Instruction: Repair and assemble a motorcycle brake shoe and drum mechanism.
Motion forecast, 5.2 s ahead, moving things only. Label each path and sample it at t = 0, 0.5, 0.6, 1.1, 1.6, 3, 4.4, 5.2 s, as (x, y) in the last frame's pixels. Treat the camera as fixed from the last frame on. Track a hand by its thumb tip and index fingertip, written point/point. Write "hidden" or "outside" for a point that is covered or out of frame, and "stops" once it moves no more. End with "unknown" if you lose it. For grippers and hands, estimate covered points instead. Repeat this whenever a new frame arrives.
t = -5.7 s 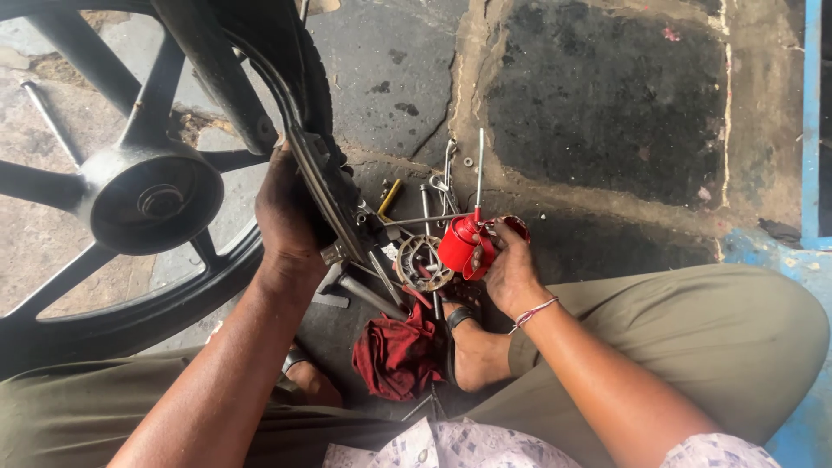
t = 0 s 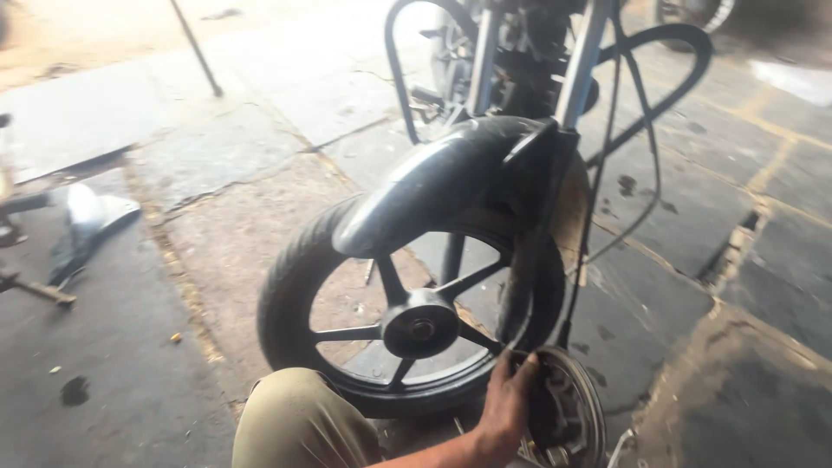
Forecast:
dark round brake backing plate: (562, 407) (529, 418) (528, 414) (533, 397) (513, 370) (553, 396) (507, 331) (512, 351)
stained red rag: hidden hidden hidden outside outside outside outside (694, 462)
left hand: (532, 358)/(535, 351) (517, 353)/(536, 370) (517, 357)/(535, 370) (525, 343)/(547, 366) (503, 333)/(523, 347) (527, 348)/(528, 352) (498, 313)/(481, 285) (648, 388)/(643, 346)

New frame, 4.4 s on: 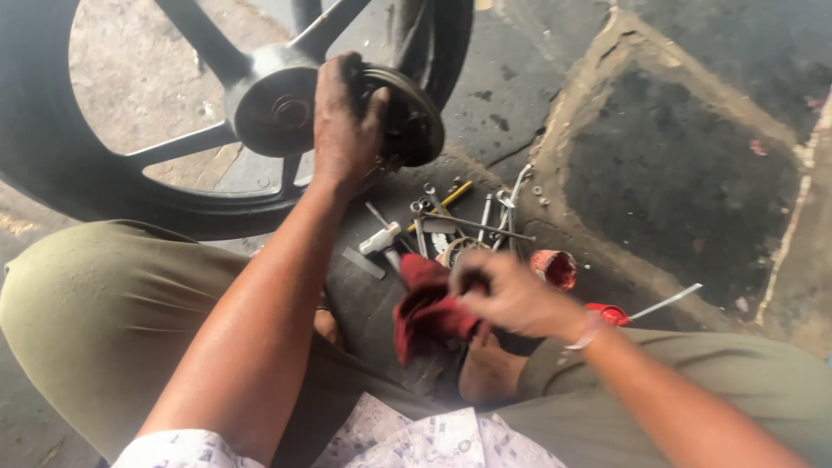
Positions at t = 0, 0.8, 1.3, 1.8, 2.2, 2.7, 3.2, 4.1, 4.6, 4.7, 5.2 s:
dark round brake backing plate: (397, 117) (425, 132) (425, 132) (425, 132) (425, 132) (425, 132) (432, 125) (407, 159) (450, 151) (490, 169) (454, 149)
stained red rag: (432, 309) (653, 210) (529, 123) (524, 64) (510, 317) (472, 315) (425, 303) stops
ring-shaped brake shoe pair with springs: (464, 255) (464, 255) (464, 255) (464, 255) (464, 255) (464, 255) (464, 255) (464, 255) (569, 211) (608, 223) (667, 235)
left hand: (382, 93)/(352, 52) (596, 151)/(596, 95) unknown
right hand: (460, 300)/(459, 294) (794, 35)/(829, 14) (627, 72)/(635, 53) (735, 77)/(724, 71) (675, 386)/(651, 375) (570, 366)/(575, 355) (548, 416)/(545, 387) (493, 268)/(509, 252) (551, 205)/(583, 188) (594, 208)/(637, 189) (653, 216)/(700, 188)

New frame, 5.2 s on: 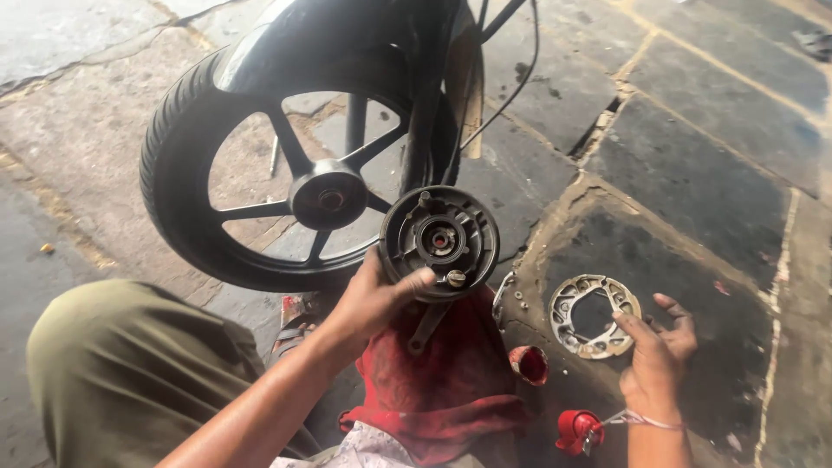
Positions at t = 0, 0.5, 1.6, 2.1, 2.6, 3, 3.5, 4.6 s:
dark round brake backing plate: (439, 243) (441, 232) (471, 238) (427, 253) (409, 269) (392, 255) (397, 258) (356, 252)
ring-shaped brake shoe pair with springs: (594, 316) (560, 286) (609, 259) (597, 293) (443, 228) (324, 207) (315, 216) (255, 222)
left hand: (429, 274)/(416, 253) (395, 342)/(363, 239) (425, 236)/(412, 223) (381, 237)/(381, 214) (381, 250)/(385, 226) (380, 243)/(383, 212) (373, 239)/(380, 220) (345, 218)/(350, 224)
right hand: (621, 317)/(658, 297) (578, 304)/(610, 277) (649, 289)/(680, 268) (637, 307)/(669, 282) (601, 258)/(623, 216) (493, 241)/(495, 202) (455, 235)/(458, 199) (389, 217)/(408, 167)

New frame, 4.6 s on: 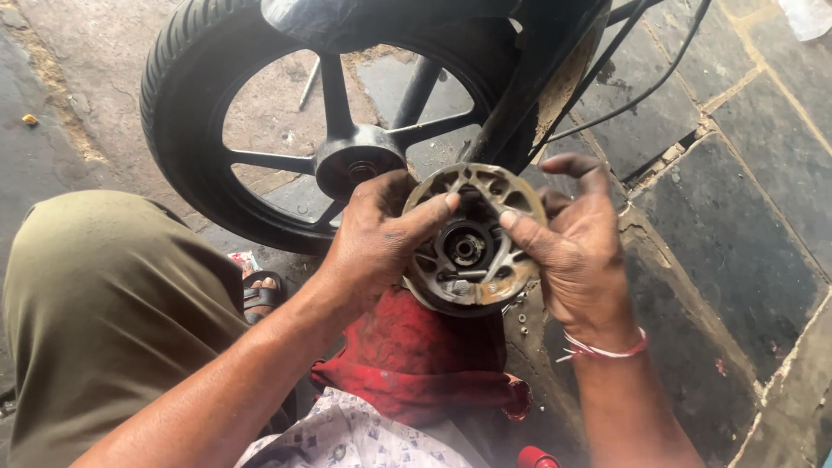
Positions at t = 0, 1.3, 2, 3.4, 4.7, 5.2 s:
ring-shaped brake shoe pair with springs: (473, 235) (469, 243) (477, 270) (463, 245) (476, 249) (475, 246)
left hand: (453, 199)/(444, 202) (449, 205)/(424, 205) (459, 226)/(452, 229) (451, 217)/(408, 200) (456, 215)/(438, 211) (454, 212)/(440, 207)
right hand: (509, 218)/(543, 163) (497, 222)/(553, 185) (528, 252)/(604, 215) (483, 226)/(523, 194) (505, 230)/(542, 181) (504, 227)/(543, 184)

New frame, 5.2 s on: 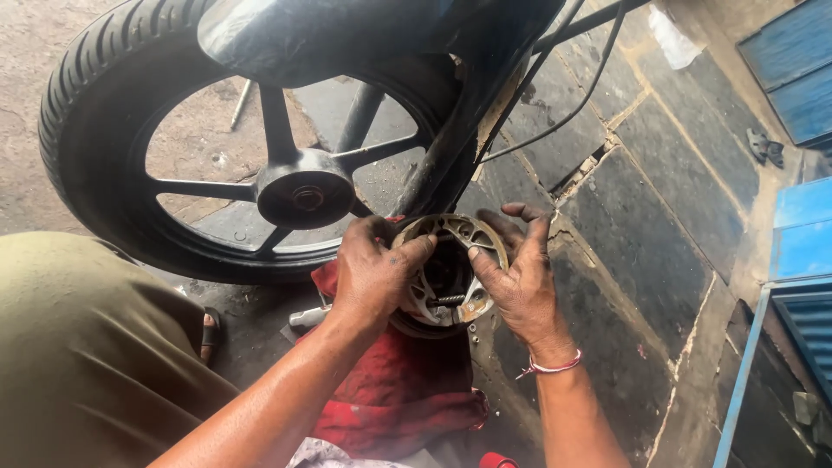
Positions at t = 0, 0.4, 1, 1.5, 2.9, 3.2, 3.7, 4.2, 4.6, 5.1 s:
left hand: (428, 238)/(411, 230) (426, 241)/(401, 220) (426, 234)/(415, 216) (439, 230)/(415, 226) (440, 234)/(416, 242) (437, 241)/(429, 240) (443, 234)/(415, 230) (444, 232)/(421, 216) (442, 234)/(424, 224) (442, 237)/(414, 229)
right hand: (476, 250)/(510, 207) (472, 255)/(498, 214) (472, 251)/(487, 200) (464, 247)/(463, 225) (471, 248)/(501, 206) (469, 245)/(502, 203) (473, 241)/(508, 195) (483, 236)/(531, 199) (485, 236)/(519, 205) (492, 242)/(524, 205)

